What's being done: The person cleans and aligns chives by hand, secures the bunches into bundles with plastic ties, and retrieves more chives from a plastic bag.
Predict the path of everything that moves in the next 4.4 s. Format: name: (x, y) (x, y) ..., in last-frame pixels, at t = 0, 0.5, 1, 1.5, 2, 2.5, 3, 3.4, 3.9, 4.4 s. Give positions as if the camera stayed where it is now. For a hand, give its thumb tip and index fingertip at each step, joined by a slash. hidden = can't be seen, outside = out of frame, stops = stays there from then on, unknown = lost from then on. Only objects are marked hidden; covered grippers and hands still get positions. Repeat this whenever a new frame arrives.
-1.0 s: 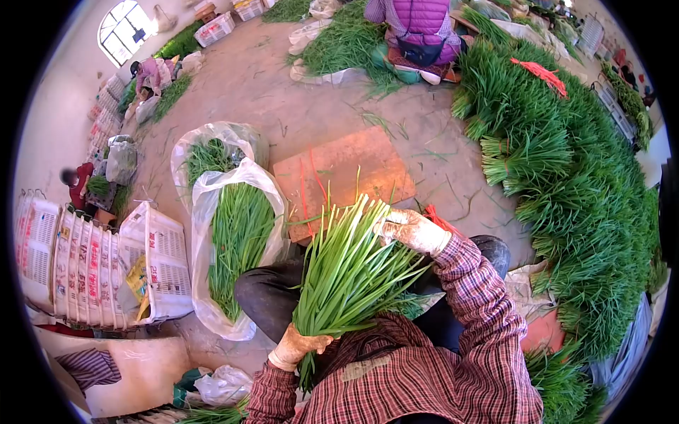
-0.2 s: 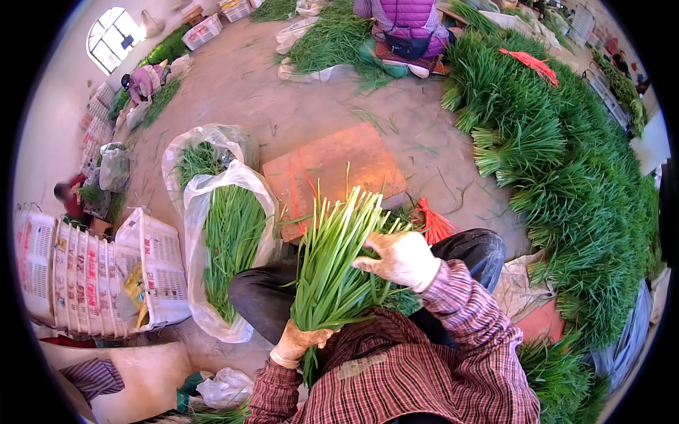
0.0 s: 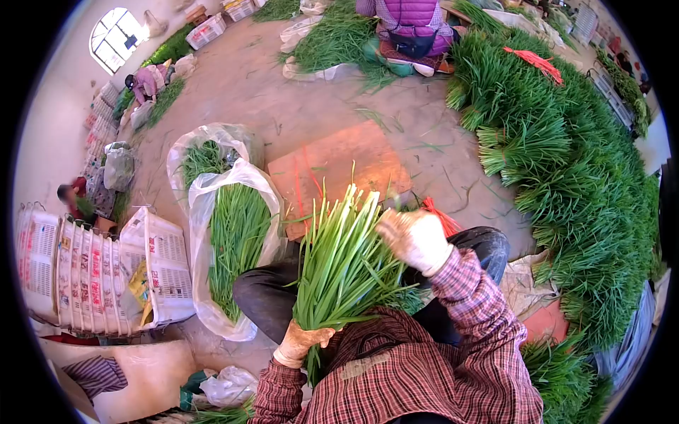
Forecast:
bunch of green chives: (339, 267) (329, 259) (327, 247) (335, 250) (340, 258) (333, 259) (337, 257) (330, 259) (338, 261) (345, 260)
left hand: (333, 330)/(327, 308) (323, 314)/(327, 309) (324, 302)/(329, 301) (337, 316)/(335, 300) (331, 327)/(332, 312) (323, 327)/(328, 312) (326, 322)/(330, 311) (321, 320)/(326, 311) (328, 325)/(332, 312) (329, 321)/(334, 312)
right hand: (382, 229)/(386, 225) (483, 164)/(485, 165) (399, 257)/(397, 237) (381, 232)/(393, 199) (368, 252)/(363, 216) (372, 228)/(368, 228) (414, 186)/(407, 187) (461, 211)/(452, 214) (400, 243)/(392, 220) (414, 213)/(410, 211)

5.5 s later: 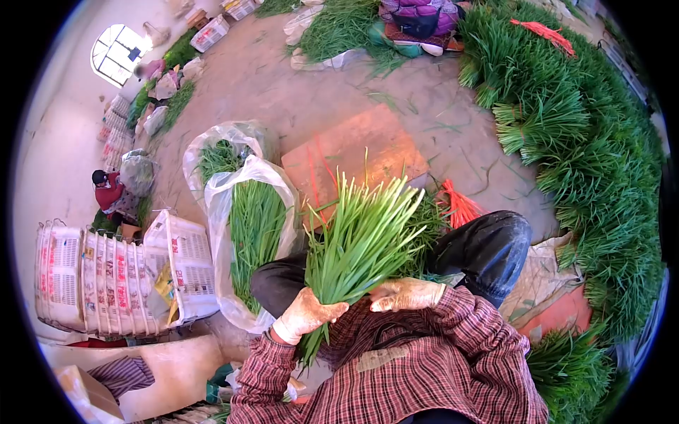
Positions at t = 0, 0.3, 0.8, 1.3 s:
bunch of green chives: (355, 247) (358, 254) (367, 255) (353, 253)
left hand: (349, 306)/(345, 297) (338, 318)/(346, 310) (350, 316)/(351, 301) (345, 309)/(342, 291)
right hand: (373, 309)/(372, 295) (380, 283)/(388, 272) (343, 366)/(344, 357) (425, 321)/(413, 292)

